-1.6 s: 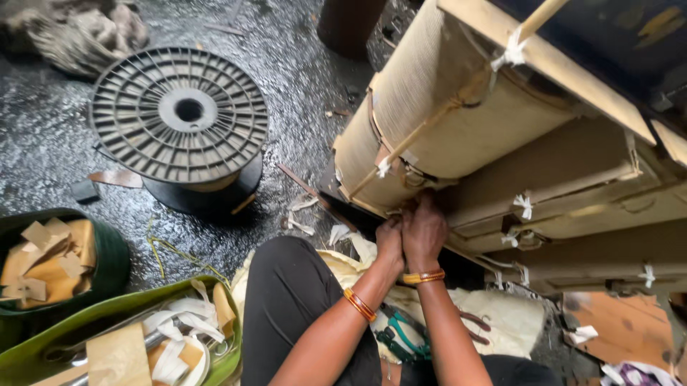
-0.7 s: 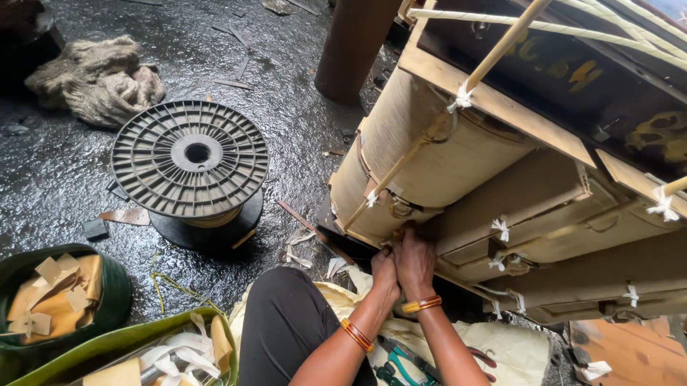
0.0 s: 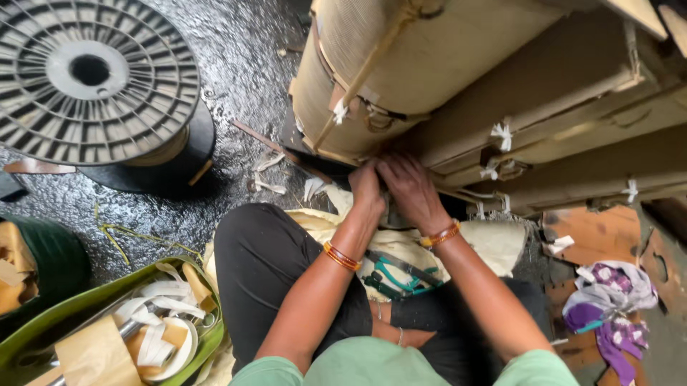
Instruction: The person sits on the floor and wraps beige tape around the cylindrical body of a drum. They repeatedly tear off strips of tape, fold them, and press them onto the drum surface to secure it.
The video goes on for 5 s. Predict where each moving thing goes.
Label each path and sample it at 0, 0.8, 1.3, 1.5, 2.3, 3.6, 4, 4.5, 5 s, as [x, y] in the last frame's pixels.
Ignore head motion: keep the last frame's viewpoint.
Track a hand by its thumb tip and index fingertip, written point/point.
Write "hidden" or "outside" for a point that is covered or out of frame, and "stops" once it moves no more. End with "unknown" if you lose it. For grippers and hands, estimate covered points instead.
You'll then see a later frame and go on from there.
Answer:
long beige paper tape strip: [97, 356] [97, 356] [97, 356] [97, 356] [148, 367] [461, 292] [485, 317] [466, 310] [482, 314]
folded beige paper tape piece: hidden hidden hidden hidden hidden [392, 263] [420, 274] stops
left hand: [379, 151]/[381, 151] [380, 157]/[387, 166] [395, 141]/[398, 140] [393, 136]/[395, 133] [218, 286]/[218, 274] [388, 249]/[415, 244] [441, 288]/[460, 272] [432, 282]/[430, 271] [439, 261]/[429, 264]
right hand: [391, 180]/[379, 161] [381, 166]/[377, 150] [404, 152]/[411, 143] [416, 146]/[425, 147] [339, 273]/[347, 228] [546, 351]/[538, 332] [521, 365]/[525, 346] [523, 344]/[528, 332] [547, 356]/[540, 350]

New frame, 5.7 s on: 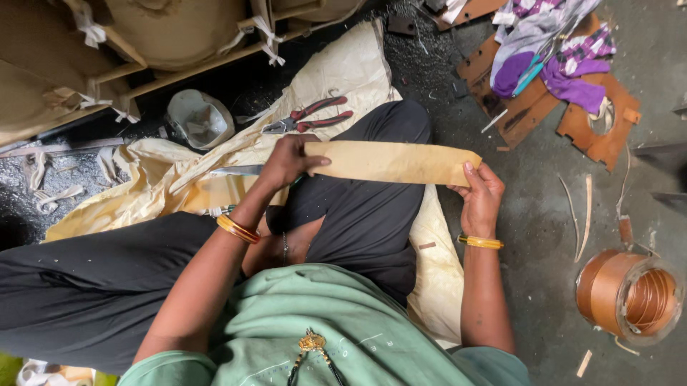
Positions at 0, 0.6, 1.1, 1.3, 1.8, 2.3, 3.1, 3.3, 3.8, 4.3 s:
long beige paper tape strip: [389, 162] [387, 171] [381, 175] [378, 178] [385, 187] [274, 244] [158, 248] [144, 197] [174, 173] [179, 142]
left hand: [328, 161]/[324, 150] [295, 162]/[318, 150] [316, 164]/[323, 160] [327, 170]/[331, 165] [324, 196]/[328, 182] [225, 278]/[243, 268] [141, 252]/[155, 214] [134, 207]/[147, 190] [157, 114]/[153, 60] [161, 120]/[167, 58]
right hand: [467, 164]/[459, 165] [470, 179]/[472, 176] [453, 178]/[448, 177] [442, 179]/[442, 175] [488, 148]/[488, 139] [227, 155]/[217, 121] [225, 148]/[210, 120] [207, 122]/[197, 64] [226, 134]/[210, 88] [226, 62]/[189, 54]

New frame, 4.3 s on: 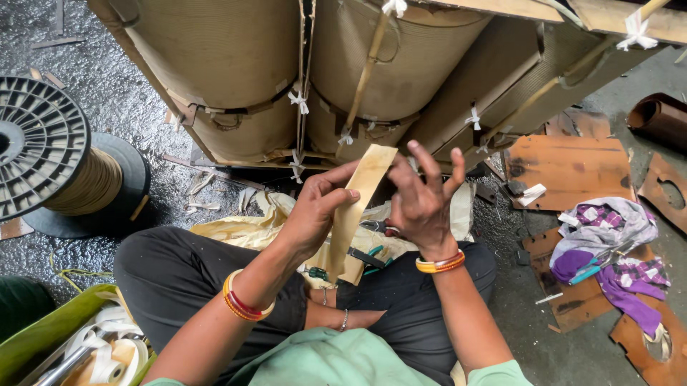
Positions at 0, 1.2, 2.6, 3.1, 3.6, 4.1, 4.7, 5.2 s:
long beige paper tape strip: [352, 209] [407, 149] [534, 122] [413, 102] [366, 182] [245, 90] [279, 110] [291, 93]
left hand: [356, 193]/[371, 163] [361, 73]/[361, 67] [369, 87]/[356, 71] [377, 91]/[369, 82] [354, 126]/[371, 109] [364, 83]/[360, 76] [358, 86]/[363, 76] [362, 82]/[354, 65]
right hand: [405, 178]/[394, 168] [379, 96]/[387, 82] [424, 98]/[426, 80] [420, 118]/[437, 113] [320, 140]/[327, 131] [398, 75]/[386, 74] [397, 85]/[385, 86] [374, 95]/[393, 77]

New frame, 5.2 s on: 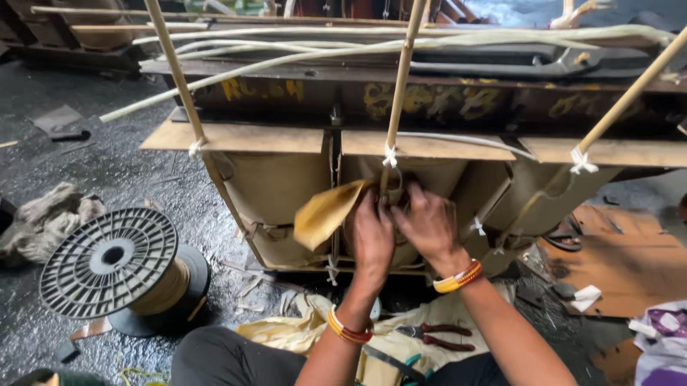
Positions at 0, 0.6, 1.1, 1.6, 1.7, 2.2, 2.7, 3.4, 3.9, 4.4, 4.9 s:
long beige paper tape strip: [327, 211] [417, 215] [428, 237] [421, 325] [414, 349] [390, 336] [309, 346] [351, 337] [384, 303] [417, 248] [418, 229]
left hand: [383, 200]/[376, 188] [383, 197]/[381, 188] [383, 196]/[382, 188] [380, 200]/[371, 187] [372, 207]/[371, 193] [386, 346]/[386, 332] [306, 322]/[313, 313] [350, 309]/[360, 294] [380, 279]/[377, 256] [386, 203]/[379, 188] [386, 196]/[383, 197]
right hand: [393, 209]/[408, 195] [419, 228]/[432, 209] [447, 272]/[456, 266] [463, 322]/[457, 322] [443, 327]/[441, 329] [383, 336]/[382, 322] [355, 332]/[371, 322] [383, 301]/[372, 300] [392, 263]/[390, 261] [411, 199]/[409, 196] [404, 194]/[398, 194]

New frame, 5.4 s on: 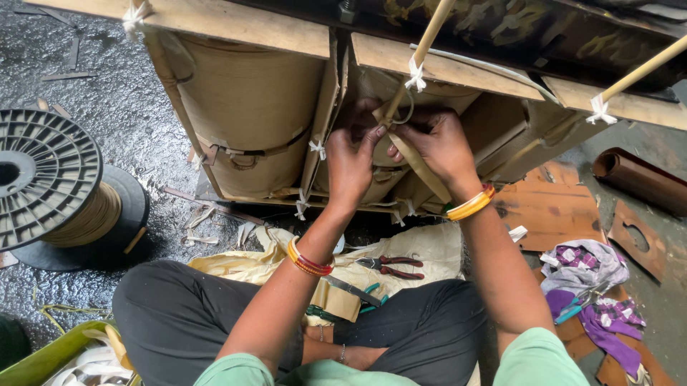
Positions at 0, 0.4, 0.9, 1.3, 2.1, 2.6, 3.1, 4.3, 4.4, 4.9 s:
long beige paper tape strip: [419, 166] [428, 169] [406, 132] [487, 172] [395, 176] [391, 176] [339, 109] [338, 108] [339, 108] [391, 139]
left hand: [381, 129]/[374, 110] [381, 129]/[375, 119] [376, 132]/[372, 128] [377, 138]/[378, 132] [374, 131]/[372, 125] [376, 131]/[371, 123] [376, 128]/[365, 116] [374, 129]/[363, 101] [373, 129]/[363, 106] [375, 140]/[340, 113]
right hand: [395, 126]/[388, 129] [392, 137]/[384, 129] [411, 143]/[416, 140] [399, 160]/[409, 161] [408, 135]/[410, 119] [412, 124]/[405, 116] [398, 131]/[402, 117] [391, 138]/[397, 118] [388, 135]/[404, 121] [387, 140]/[407, 138]

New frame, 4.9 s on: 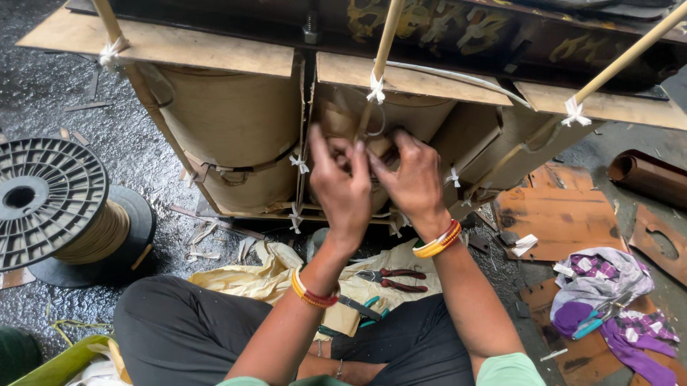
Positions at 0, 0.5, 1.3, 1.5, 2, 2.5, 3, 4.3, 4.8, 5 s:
long beige paper tape strip: [374, 150] [385, 156] [389, 156] [396, 162] [373, 168] [368, 177] [322, 133] [371, 123] stops
left hand: [356, 152]/[323, 128] [374, 136]/[356, 120] [374, 132]/[361, 121] [374, 133]/[361, 124] [361, 160]/[351, 134] [357, 149]/[358, 143] [357, 129]/[347, 121] [372, 129]/[371, 110] stops
right hand: [370, 152]/[390, 149] [377, 168]/[389, 149] [382, 169]/[393, 154] [383, 171]/[402, 157] [351, 167]/[367, 170] [398, 146]/[395, 137] [381, 134]/[378, 125] [381, 129]/[391, 128] [380, 118]/[393, 115] [380, 120]/[397, 116]

